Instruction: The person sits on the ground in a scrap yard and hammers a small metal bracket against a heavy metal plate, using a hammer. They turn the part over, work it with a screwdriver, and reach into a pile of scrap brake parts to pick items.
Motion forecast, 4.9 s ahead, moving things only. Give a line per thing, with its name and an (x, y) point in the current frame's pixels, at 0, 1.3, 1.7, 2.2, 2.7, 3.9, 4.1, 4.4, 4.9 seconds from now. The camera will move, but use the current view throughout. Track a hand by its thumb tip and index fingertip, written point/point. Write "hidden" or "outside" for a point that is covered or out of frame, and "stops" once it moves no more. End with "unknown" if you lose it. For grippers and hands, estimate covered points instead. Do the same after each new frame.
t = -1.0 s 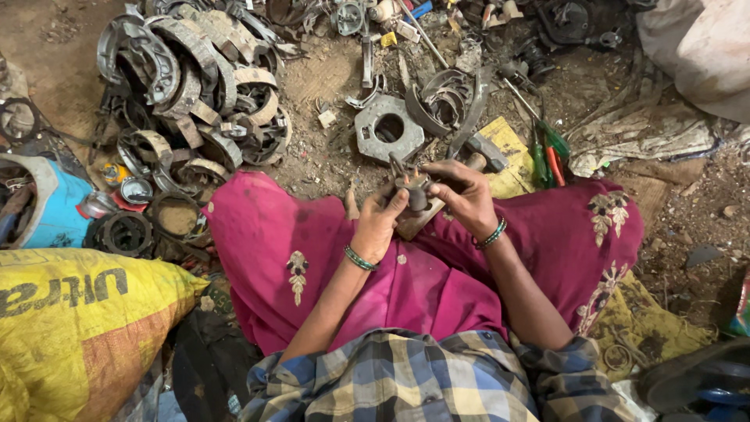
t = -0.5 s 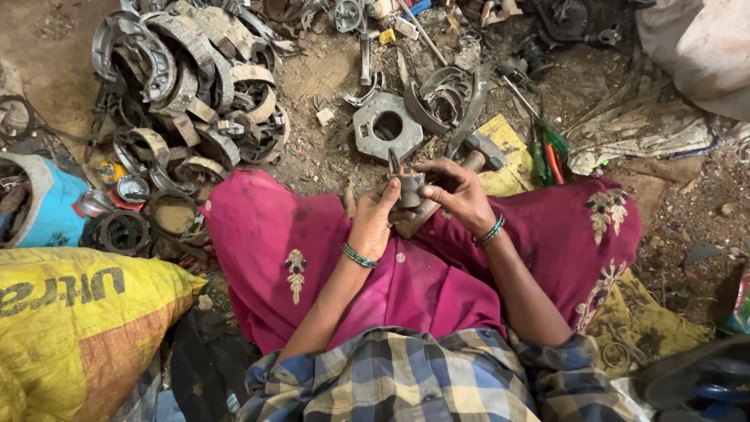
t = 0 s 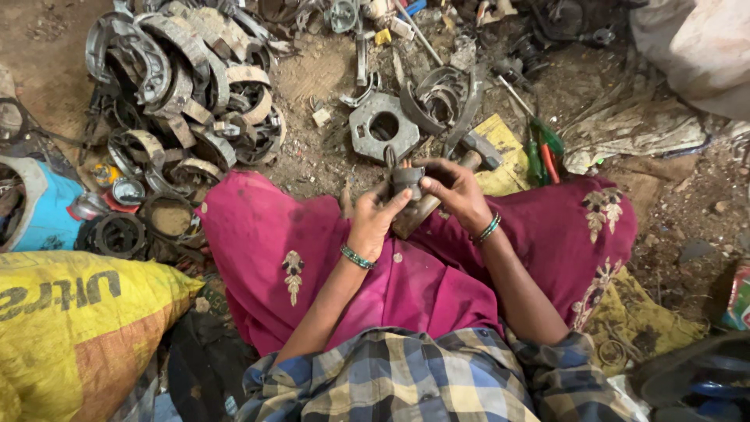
small cylindrical metal part: (407, 183) (502, 128) hidden hidden hidden hidden hidden hidden hidden
hammer with wooden handle: (457, 175) (457, 175) (457, 175) (457, 175) (457, 175) (457, 175) (457, 175) (464, 193) (465, 194)
curved metal brake shoe: (416, 115) (416, 115) (416, 115) (416, 115) (416, 115) (434, 104) (414, 157) (413, 140) (418, 144)
short dark metal punch: (390, 159) (400, 201) (398, 198) (404, 182) (372, 155) hidden hidden hidden hidden
left hand: (404, 196)/(408, 184) (414, 198)/(418, 192) (413, 196)/(418, 192) (416, 184)/(419, 177) (384, 150)/(388, 145) (412, 156)/(393, 117) (408, 173)/(422, 145) (420, 165)/(402, 140) (419, 184)/(414, 157)
right hand: (422, 183)/(415, 165) (519, 94)/(511, 94) outside (507, 154)/(502, 148) (477, 173)/(479, 167) (447, 111)/(445, 103) (435, 162)/(429, 148) (484, 179)/(498, 165) (480, 171)/(469, 181)

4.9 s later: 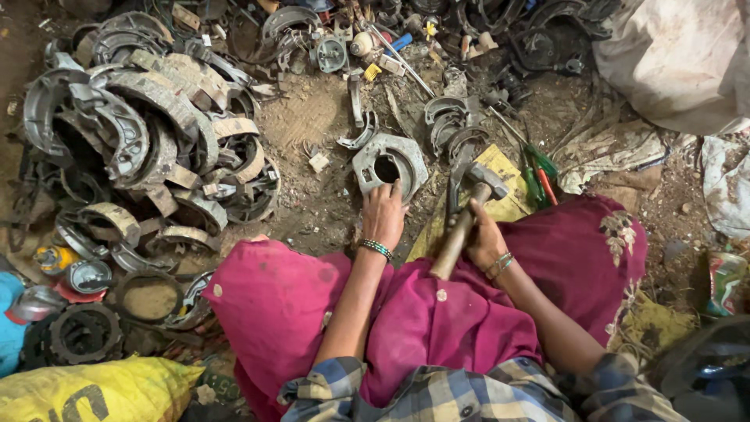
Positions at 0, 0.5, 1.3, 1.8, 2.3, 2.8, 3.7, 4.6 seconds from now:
hammer with wooden handle: (466, 219) (479, 215) (473, 190) (462, 174) (633, 118) (481, 173) (560, 112) (673, 131)
left hand: (407, 208)/(399, 181) (403, 202)/(399, 178) (397, 200)/(399, 180) (395, 203)/(396, 185) (393, 201)/(396, 185) (396, 185)/(390, 188) (398, 198)/(398, 183) (405, 205)/(401, 182)
right hand: (471, 193)/(460, 202) (466, 218)/(463, 210) (463, 207)/(477, 183) (451, 197)/(456, 176) (557, 147)/(585, 126) (472, 194)/(482, 185) (520, 147)/(536, 124) (661, 133)/(664, 118)

